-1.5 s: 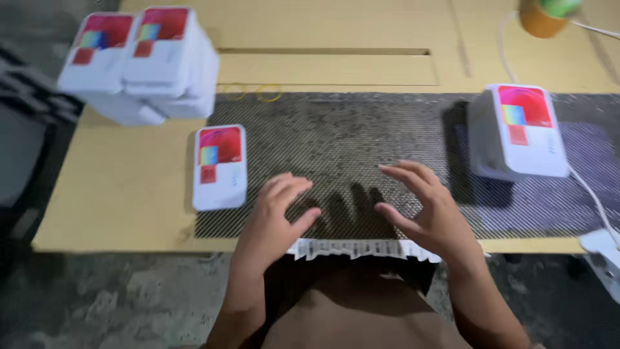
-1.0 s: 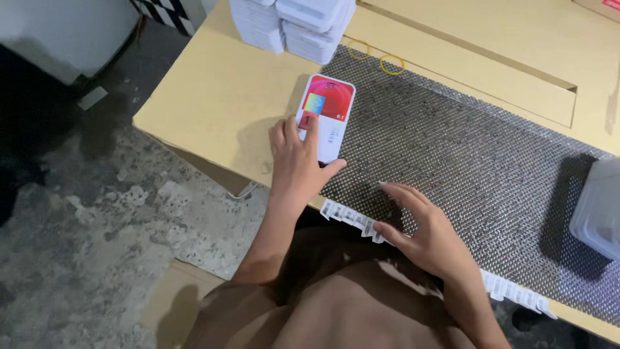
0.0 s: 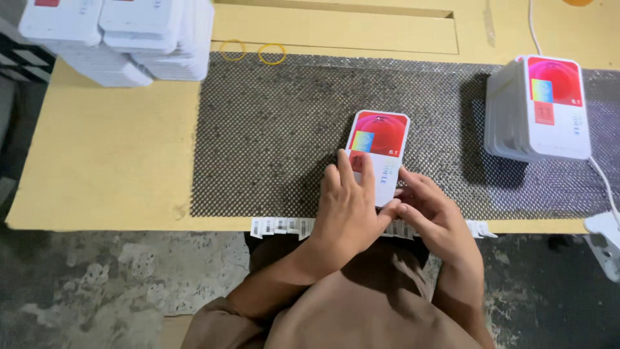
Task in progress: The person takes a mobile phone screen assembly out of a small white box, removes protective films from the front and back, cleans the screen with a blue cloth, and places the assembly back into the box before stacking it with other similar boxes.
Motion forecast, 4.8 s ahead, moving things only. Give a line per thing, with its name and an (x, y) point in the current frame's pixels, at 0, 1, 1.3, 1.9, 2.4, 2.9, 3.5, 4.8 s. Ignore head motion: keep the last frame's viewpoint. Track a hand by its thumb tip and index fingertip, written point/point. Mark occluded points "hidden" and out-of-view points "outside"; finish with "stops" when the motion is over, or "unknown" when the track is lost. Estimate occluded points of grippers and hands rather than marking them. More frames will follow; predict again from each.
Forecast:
small white hinged box with red label: (375, 157) (363, 157) (342, 152) stops
phone screen assembly: hidden (368, 155) (368, 155) (368, 155) (367, 150) (369, 147) (371, 146) (424, 171)
left hand: (398, 204)/(364, 155) (332, 175)/(326, 143) (313, 178)/(286, 151) (355, 199)/(354, 171) (352, 198)/(355, 174) (352, 198)/(346, 151) (352, 199)/(343, 149) (380, 254)/(368, 161)
right hand: (400, 208)/(401, 170) (382, 215)/(410, 147) (380, 210)/(390, 142) (401, 160)/(389, 134) (386, 135)/(384, 119) (393, 117)/(391, 109) (387, 126)/(392, 112) (452, 150)/(456, 135)

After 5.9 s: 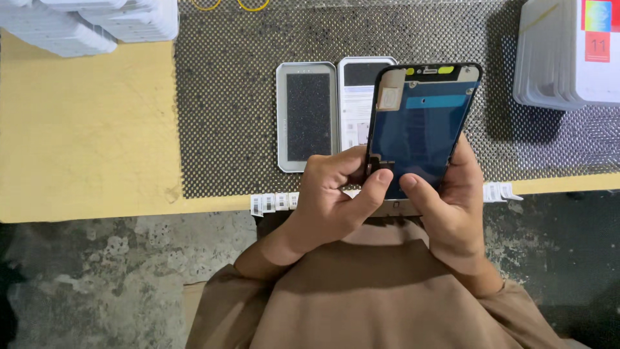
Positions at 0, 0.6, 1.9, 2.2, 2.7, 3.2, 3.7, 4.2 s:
phone screen assembly: (419, 136) (423, 137) (430, 128) (437, 124) (427, 118) stops
left hand: (387, 173)/(369, 192) (388, 178)/(390, 182) (395, 176)/(375, 126) (373, 169)/(361, 120) (378, 163)/(366, 118) (365, 153)/(359, 105) (380, 164)/(360, 109) (373, 165)/(363, 113)
right hand: (408, 172)/(417, 135) (410, 177)/(424, 132) (432, 159)/(433, 121) (437, 154)/(438, 121) (389, 160)/(427, 108) (410, 148)/(431, 102) (402, 154)/(434, 108) (399, 147)/(435, 104)

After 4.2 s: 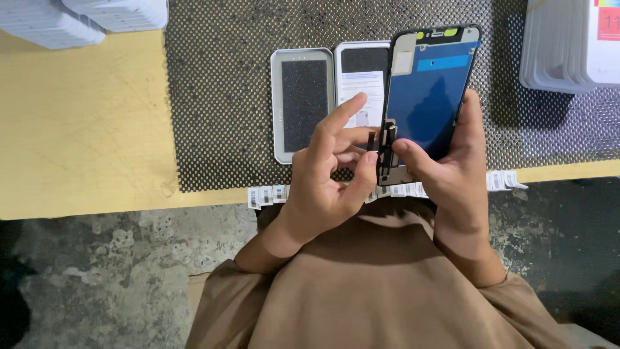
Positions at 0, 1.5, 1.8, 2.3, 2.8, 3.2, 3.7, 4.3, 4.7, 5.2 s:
phone screen assembly: (428, 103) (425, 107) (428, 108) (418, 107) (410, 107) (402, 103) (418, 92) (425, 96) (425, 98) (438, 124)
left hand: (371, 156)/(360, 100) (382, 155)/(361, 102) (381, 155)/(359, 99) (376, 151)/(356, 99) (374, 166)/(354, 97) (374, 166)/(346, 92) (365, 156)/(351, 93) (374, 168)/(364, 109) (378, 170)/(368, 111) (378, 178)/(396, 115)
right hand: (399, 136)/(437, 89) (401, 140)/(438, 91) (400, 140)/(435, 90) (431, 137)/(430, 90) (435, 127)/(418, 90) (445, 122)/(407, 91) (443, 134)/(419, 89) (443, 133)/(431, 115) (443, 135)/(427, 104) (476, 140)/(461, 96)

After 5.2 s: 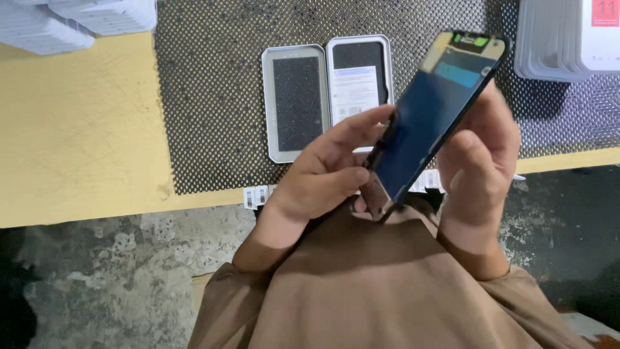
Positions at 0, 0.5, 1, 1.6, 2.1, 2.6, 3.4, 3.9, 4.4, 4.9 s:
phone screen assembly: (428, 118) (440, 120) (427, 112) (432, 115) (412, 94) (387, 66) (346, 57) (336, 63) (349, 65) (376, 75)
clear protective film: hidden (440, 120) (427, 112) (435, 113) (408, 109) (386, 202) (319, 186) (303, 205) (366, 214) (434, 161)
left hand: (369, 175)/(387, 110) (377, 171)/(397, 143) (383, 185)/(379, 169) (391, 188)/(390, 165) (376, 175)/(380, 150) (371, 160)/(371, 137) (357, 152)/(361, 123) (350, 143)/(356, 128) (340, 147)/(349, 109) (352, 155)/(356, 117)
right hand: (467, 133)/(451, 90) (492, 91)/(502, 45) (489, 48)/(485, 38) (483, 46)/(503, 54) (421, 121)/(426, 129) (401, 245)/(402, 247) (305, 228)/(306, 243) (303, 256)/(289, 260) (408, 286)/(375, 278) (508, 161)/(515, 180)

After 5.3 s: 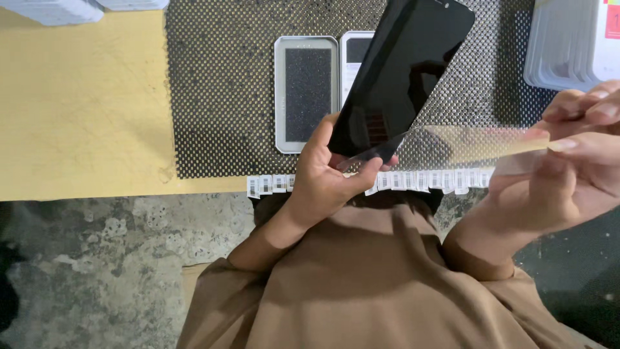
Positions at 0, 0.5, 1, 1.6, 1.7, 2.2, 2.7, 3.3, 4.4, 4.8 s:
phone screen assembly: (400, 76) (397, 76) (392, 78) (377, 76) (375, 76) (379, 77) (408, 98) (427, 117) (434, 112) (420, 81)
clear protective film: (453, 147) (466, 150) (464, 144) (459, 142) (458, 143) (461, 143) (448, 122) (438, 126) (435, 113) hidden
left hand: (382, 162)/(369, 124) (380, 164)/(366, 115) (378, 161)/(362, 114) (377, 153)/(361, 114) (379, 153)/(358, 115) (380, 152)/(361, 115) (388, 172)/(383, 134) (391, 192)/(391, 155) (389, 190)/(392, 146) (392, 176)/(376, 135)
right hand: (555, 157)/(560, 151) (565, 142)/(562, 138) (551, 130)/(551, 133) (542, 131)/(544, 135) (539, 131)/(540, 137) (547, 131)/(545, 134) (544, 95)/(553, 91) (524, 79)/(528, 80) (569, 142)/(509, 82) (420, 166)/(412, 126)

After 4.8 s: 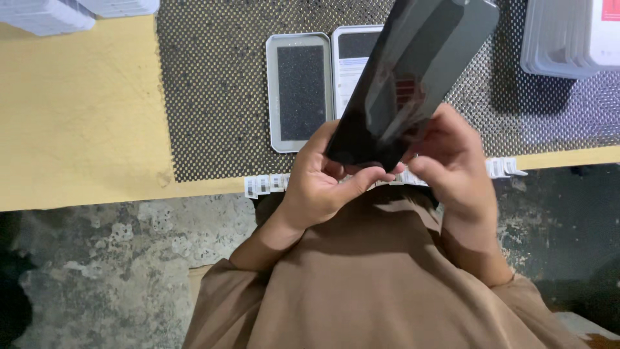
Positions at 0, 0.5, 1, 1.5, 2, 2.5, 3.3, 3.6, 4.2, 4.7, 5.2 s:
phone screen assembly: (409, 78) (427, 86) (427, 86) (422, 85) (439, 91) (433, 102) (419, 104) (382, 136) (368, 149) (363, 151) (398, 107)
left hand: (384, 174)/(367, 133) (386, 179)/(375, 136) (387, 174)/(378, 143) (381, 171)/(375, 134) (377, 164)/(373, 120) (354, 145)/(368, 141) (336, 148)/(361, 104) (347, 141)/(343, 98) (315, 127)/(340, 116) (329, 128)/(338, 131) (342, 143)/(331, 79)
right hand: (412, 163)/(403, 122) (391, 150)/(394, 139) (424, 127)/(402, 134) (460, 104)/(399, 140) (403, 152)/(403, 121) (400, 157)/(404, 128) (411, 157)/(413, 137) (379, 176)/(386, 169) (379, 181)/(389, 183) (370, 184)/(384, 188) (393, 151)/(400, 145)

